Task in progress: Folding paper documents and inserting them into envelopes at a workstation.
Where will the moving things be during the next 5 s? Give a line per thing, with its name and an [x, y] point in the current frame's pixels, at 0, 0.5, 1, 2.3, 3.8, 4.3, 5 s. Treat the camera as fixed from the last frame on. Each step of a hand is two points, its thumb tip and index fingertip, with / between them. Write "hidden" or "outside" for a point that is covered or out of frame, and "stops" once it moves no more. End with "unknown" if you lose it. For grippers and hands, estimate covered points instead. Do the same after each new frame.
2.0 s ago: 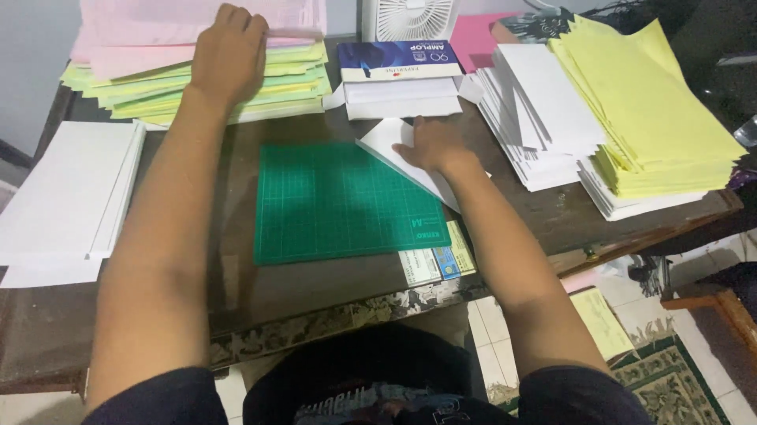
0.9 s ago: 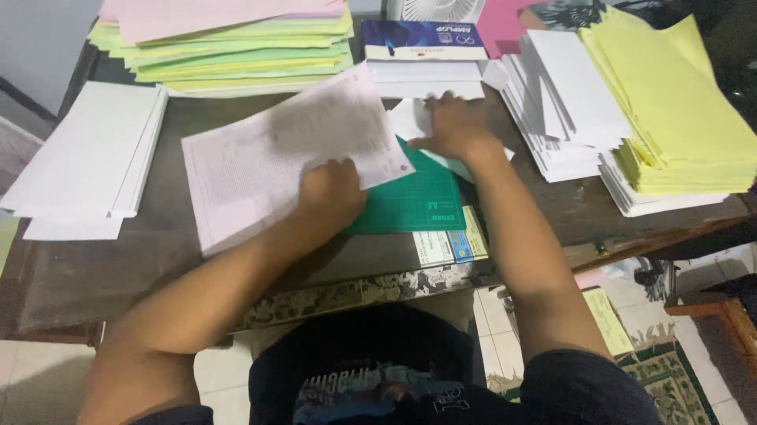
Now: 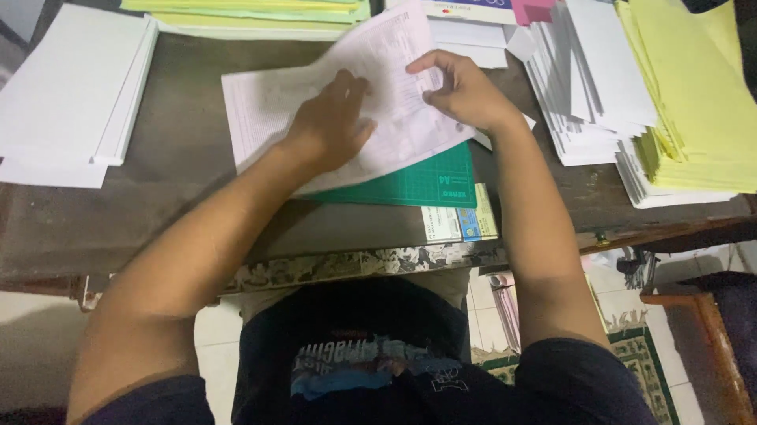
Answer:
pink printed paper form: [349, 116] [407, 54] [325, 168] [354, 124] stops
left hand: [375, 123]/[367, 89] [374, 144]/[367, 84] unknown
right hand: [428, 95]/[412, 74] [488, 97]/[484, 92] [372, 253]/[364, 245] [398, 155]/[400, 142] [401, 114]/[409, 95] [379, 220]/[389, 164] [406, 223]/[414, 175]

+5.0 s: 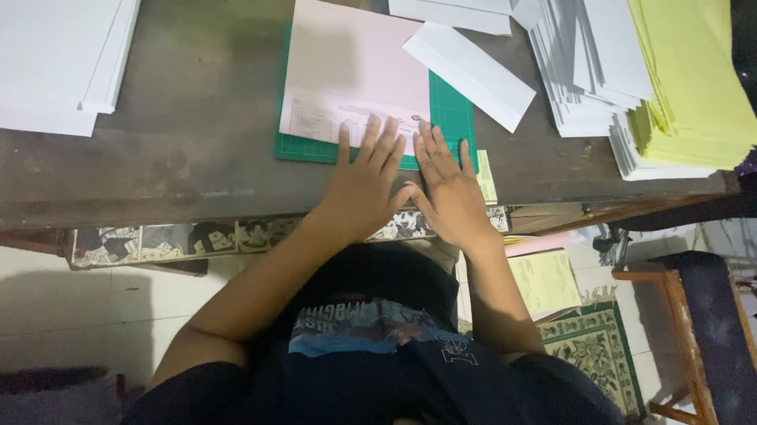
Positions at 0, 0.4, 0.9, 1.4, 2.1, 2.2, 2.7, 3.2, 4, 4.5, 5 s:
pink printed paper form: [357, 78] [359, 81] [355, 83] [353, 12] [357, 84] [357, 85] [356, 91] [354, 79] [370, 94] [361, 91] [364, 90]
left hand: [415, 191]/[400, 138] [310, 170]/[305, 126] [296, 144]/[293, 136] outside [332, 37]/outside [334, 40]/[305, 6] [337, 29]/[330, 5] [315, 22]/[290, 34] [333, 37]/[327, 15] [319, 20]/[307, 36] [362, 64]/[369, 16]
right hand: [404, 186]/[414, 138] [415, 181]/[414, 138] [405, 164]/[411, 138] [426, 27]/[438, 22] [413, 32]/[426, 24] [411, 33]/[425, 20] [404, 42]/[403, 17] [408, 39]/[403, 21] [408, 41]/[420, 37] [416, 37]/[411, 28] [435, 66]/[392, 50]

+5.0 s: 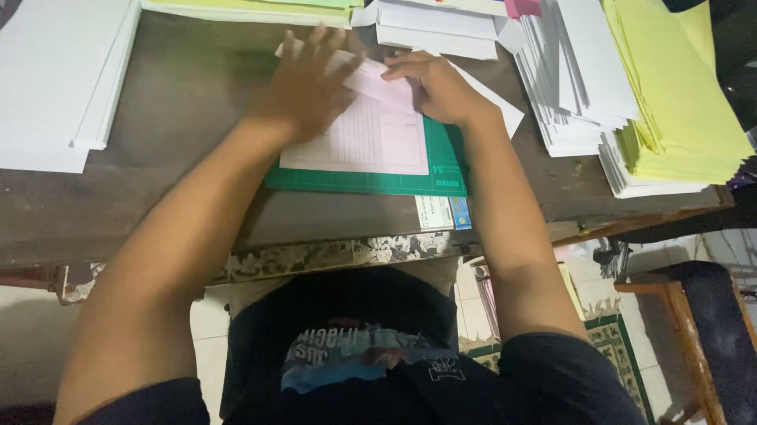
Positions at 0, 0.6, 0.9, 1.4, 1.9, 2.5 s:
left hand: [354, 95]/[360, 49] [352, 102]/[355, 73] [353, 101]/[357, 65] [351, 102]/[352, 69] [350, 100]/[341, 61] [325, 99]/[307, 63]
right hand: [426, 93]/[383, 79] [386, 83]/[386, 65] [385, 84]/[380, 60] [375, 93]/[375, 55] [374, 94]/[377, 55] [377, 107]/[377, 64]

